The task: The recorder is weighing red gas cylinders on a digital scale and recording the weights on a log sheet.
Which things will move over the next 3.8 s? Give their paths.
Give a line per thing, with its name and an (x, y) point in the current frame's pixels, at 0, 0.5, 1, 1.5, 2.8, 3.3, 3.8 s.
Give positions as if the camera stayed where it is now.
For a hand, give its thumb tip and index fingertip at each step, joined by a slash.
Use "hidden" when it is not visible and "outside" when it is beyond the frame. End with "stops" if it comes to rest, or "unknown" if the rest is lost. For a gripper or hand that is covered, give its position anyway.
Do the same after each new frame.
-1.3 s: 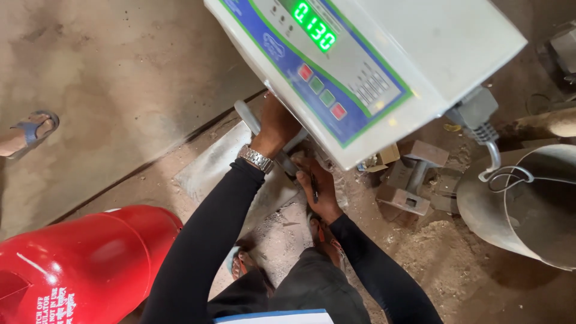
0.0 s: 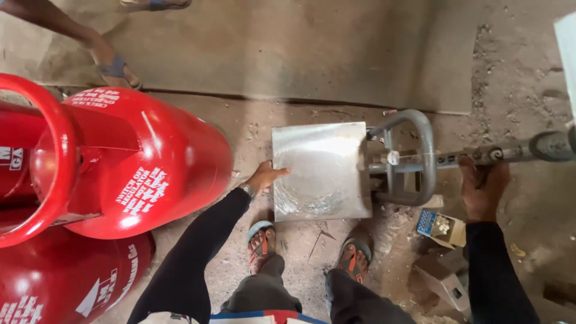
digital platform scale: (322, 171) (321, 168) (317, 163) (318, 163) (331, 158) (340, 162) (332, 172)
dark pen: (481, 177) (486, 187) (468, 185) (474, 183) hidden hidden (503, 195)
left hand: (290, 170)/(278, 163) (292, 162)/(286, 161) (286, 158)/(278, 155) (287, 159)/(281, 156) (290, 135)/(276, 142) (301, 157)/(298, 152) (303, 170)/(295, 169)

